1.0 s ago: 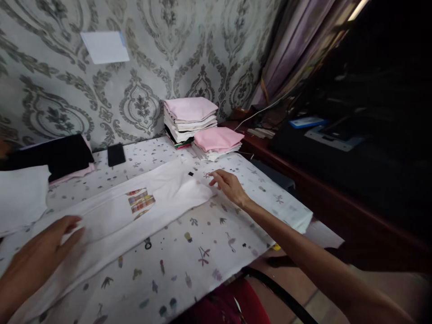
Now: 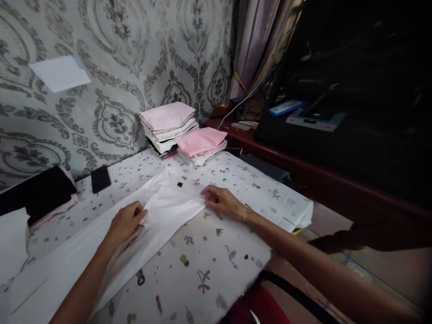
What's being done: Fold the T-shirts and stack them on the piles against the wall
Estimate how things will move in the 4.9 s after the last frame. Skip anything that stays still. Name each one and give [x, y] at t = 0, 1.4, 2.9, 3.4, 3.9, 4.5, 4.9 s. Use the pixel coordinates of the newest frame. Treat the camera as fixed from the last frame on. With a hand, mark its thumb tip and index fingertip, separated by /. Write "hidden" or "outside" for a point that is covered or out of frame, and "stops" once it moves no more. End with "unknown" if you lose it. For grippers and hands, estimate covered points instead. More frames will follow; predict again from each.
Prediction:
white T-shirt with plaid print: [125, 248] [111, 255] [126, 242] [122, 240] [137, 228] [143, 224] [141, 223]
left hand: [144, 209]/[139, 216] [182, 244]/[186, 224] outside [10, 288]/outside [108, 207]/[102, 203] [115, 207]/[119, 205] [110, 208]/[113, 203]
right hand: [206, 202]/[201, 197] [156, 204]/[150, 202] outside outside [119, 280]/[126, 272] [126, 257]/[134, 256] [138, 250]/[138, 239]

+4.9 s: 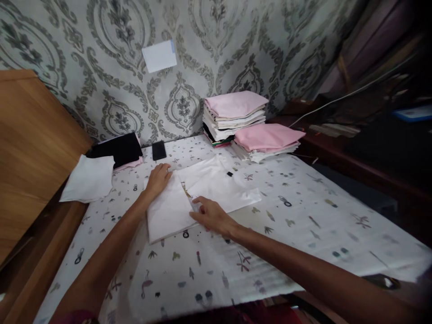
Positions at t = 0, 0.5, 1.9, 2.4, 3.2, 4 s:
white T-shirt with plaid print: [194, 193] [193, 197] [194, 199] [192, 195] [194, 197] [219, 185]
left hand: [171, 173]/[173, 171] [154, 186]/[156, 179] [151, 178]/[152, 179] [156, 228]/[153, 228] [161, 196]/[154, 196] [237, 171]/[229, 162]
right hand: [192, 212]/[191, 205] [174, 175]/[176, 173] [162, 186]/[164, 176] [157, 191]/[158, 183] [183, 169]/[174, 167] [244, 151]/[219, 154]

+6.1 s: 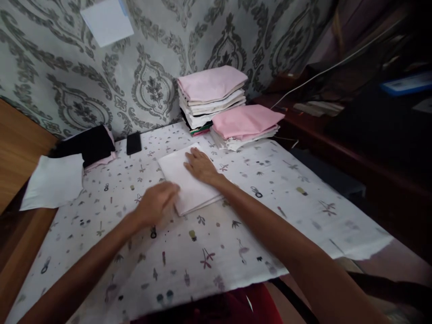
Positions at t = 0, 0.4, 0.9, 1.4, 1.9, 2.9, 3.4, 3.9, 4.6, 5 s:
white T-shirt with plaid print: [189, 178] [190, 177] [190, 180] [188, 185] [167, 196] [209, 79] [211, 79] [207, 81] stops
plain white T-shirt: [54, 181] [54, 181] [54, 181] [54, 181] [54, 181] [54, 181] [54, 181] [52, 178] [145, 187] [142, 214]
left hand: [174, 190]/[176, 191] [171, 221]/[182, 212] [178, 214]/[172, 217] [166, 202]/[165, 199] [149, 202]/[143, 188] [188, 90]/[183, 83] [190, 127]/[186, 118] [78, 181]/[79, 177] [139, 227]/[142, 227] [140, 211]/[145, 192]
right hand: [185, 163]/[186, 153] [185, 163]/[186, 154] [190, 158]/[188, 153] [197, 157]/[194, 154] [181, 168]/[183, 165] [239, 74]/[238, 71] [194, 87]/[196, 79] [196, 75]/[199, 76] [144, 215]/[125, 205] [116, 226]/[121, 234]

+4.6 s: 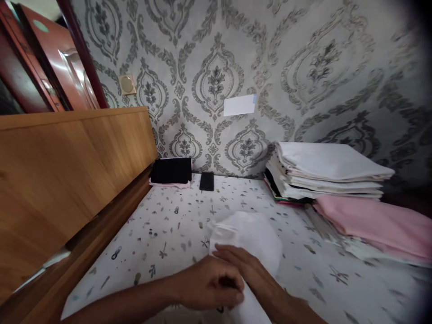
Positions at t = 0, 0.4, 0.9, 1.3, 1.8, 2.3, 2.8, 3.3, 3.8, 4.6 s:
plain white T-shirt: [248, 248] [249, 278] outside [218, 278] [214, 317] [199, 260] [198, 255] [200, 250] [196, 248] [202, 254]
left hand: [250, 302]/[244, 300] [220, 265]/[233, 247] [204, 232]/[205, 235] unknown
right hand: [230, 277]/[215, 251] [236, 285]/[231, 297] unknown

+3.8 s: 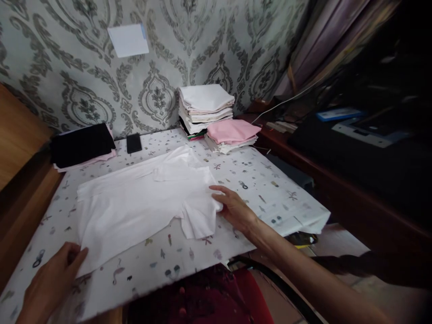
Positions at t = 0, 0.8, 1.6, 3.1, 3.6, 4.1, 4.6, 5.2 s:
plain white T-shirt: [143, 202] [145, 202] [148, 205] [148, 193] [153, 195] [150, 198] [147, 192] [143, 194]
right hand: [211, 195]/[211, 188] [218, 218]/[215, 217] [216, 208]/[214, 212] [163, 138]/[157, 136] [177, 142]/[175, 138] [173, 156]/[172, 150] [178, 188]/[174, 179] [215, 234]/[206, 235]

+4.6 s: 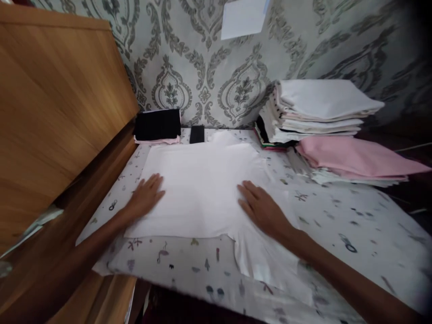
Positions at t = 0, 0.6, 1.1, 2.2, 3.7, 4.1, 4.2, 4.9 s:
plain white T-shirt: [203, 191] [204, 195] [209, 198] [198, 201] [198, 197] [197, 199] [196, 200] [200, 201]
left hand: [163, 192]/[162, 180] [130, 232]/[139, 236] unknown
right hand: [240, 202]/[235, 188] [291, 295]/[273, 285] [307, 271]/[285, 252] [232, 191]/[229, 178] [259, 165]/[257, 160] [263, 164]/[259, 167] [265, 158]/[262, 159] [264, 156]/[263, 156]

